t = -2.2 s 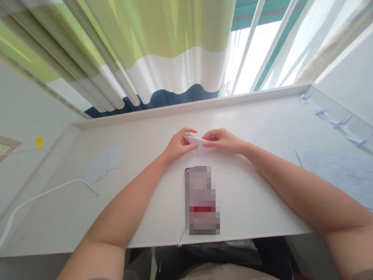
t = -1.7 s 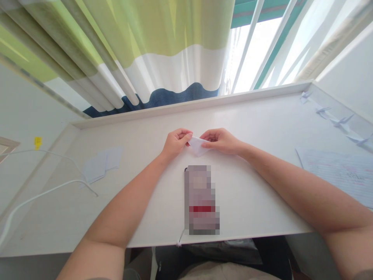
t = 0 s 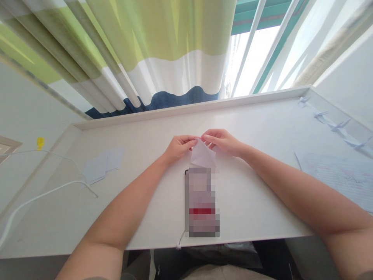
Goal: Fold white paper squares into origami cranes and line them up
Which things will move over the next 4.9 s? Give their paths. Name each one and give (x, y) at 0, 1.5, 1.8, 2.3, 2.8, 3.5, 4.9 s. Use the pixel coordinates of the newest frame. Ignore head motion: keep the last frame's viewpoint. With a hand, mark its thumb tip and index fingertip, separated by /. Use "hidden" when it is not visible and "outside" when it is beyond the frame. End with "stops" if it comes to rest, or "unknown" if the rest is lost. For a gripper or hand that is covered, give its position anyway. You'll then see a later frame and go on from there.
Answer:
white paper square: (202, 154) (200, 153) (200, 155) (206, 151) (207, 151) stops
left hand: (200, 141)/(200, 139) (200, 136)/(197, 142) (199, 133)/(196, 143) (207, 142)/(203, 145) (209, 143)/(204, 145) (211, 144)/(209, 147) (209, 145)/(207, 148)
right hand: (203, 138)/(202, 142) (196, 143)/(201, 147) (195, 142)/(201, 149) (201, 132)/(202, 137) (203, 132)/(205, 137) (205, 128)/(206, 134) (207, 128)/(213, 142)

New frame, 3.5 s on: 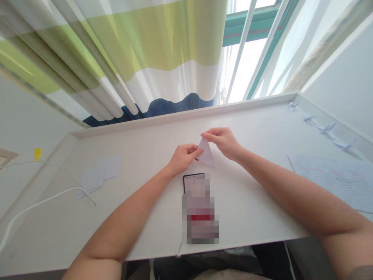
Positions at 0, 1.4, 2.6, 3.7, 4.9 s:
right hand: (201, 135)/(202, 140) (203, 134)/(209, 147) (202, 136)/(207, 145) (203, 136)/(209, 149) (203, 137)/(209, 148)

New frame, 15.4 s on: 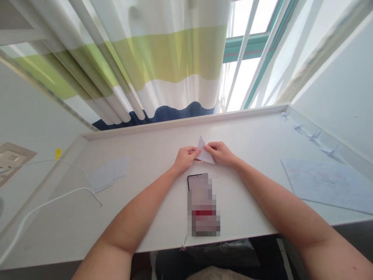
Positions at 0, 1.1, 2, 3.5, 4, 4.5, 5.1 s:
white paper square: (203, 152) (202, 152) (202, 149) (196, 145) (195, 144) (197, 146) (205, 146)
left hand: (204, 149)/(203, 152) (203, 148)/(202, 151) (203, 147)/(201, 151) (196, 143)/(194, 147) (195, 142)/(193, 146) (196, 144)/(195, 148) (203, 151)/(201, 154)
right hand: (203, 146)/(211, 155) (202, 147)/(212, 155) (203, 146)/(212, 155) (202, 150)/(209, 157) (202, 150)/(210, 158) (204, 147)/(215, 157) (209, 140)/(213, 152)

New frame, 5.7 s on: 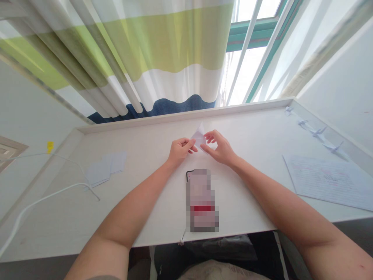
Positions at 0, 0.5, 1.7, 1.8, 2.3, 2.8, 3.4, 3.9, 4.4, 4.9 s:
left hand: (198, 139)/(194, 147) (201, 145)/(192, 152) (196, 142)/(190, 140) (196, 141)/(192, 141) (198, 146)/(197, 144) (199, 142)/(197, 141) (199, 141)/(197, 144) (199, 140)/(196, 146) (197, 144)/(197, 148) (198, 142)/(196, 144)
right hand: (200, 145)/(204, 140) (200, 146)/(200, 144) (208, 137)/(212, 139) (207, 138)/(211, 139) (206, 139)/(210, 142) (205, 142)/(203, 141) (209, 137)/(206, 146) (206, 142)/(201, 144) (207, 139)/(205, 145) (207, 138)/(206, 145)

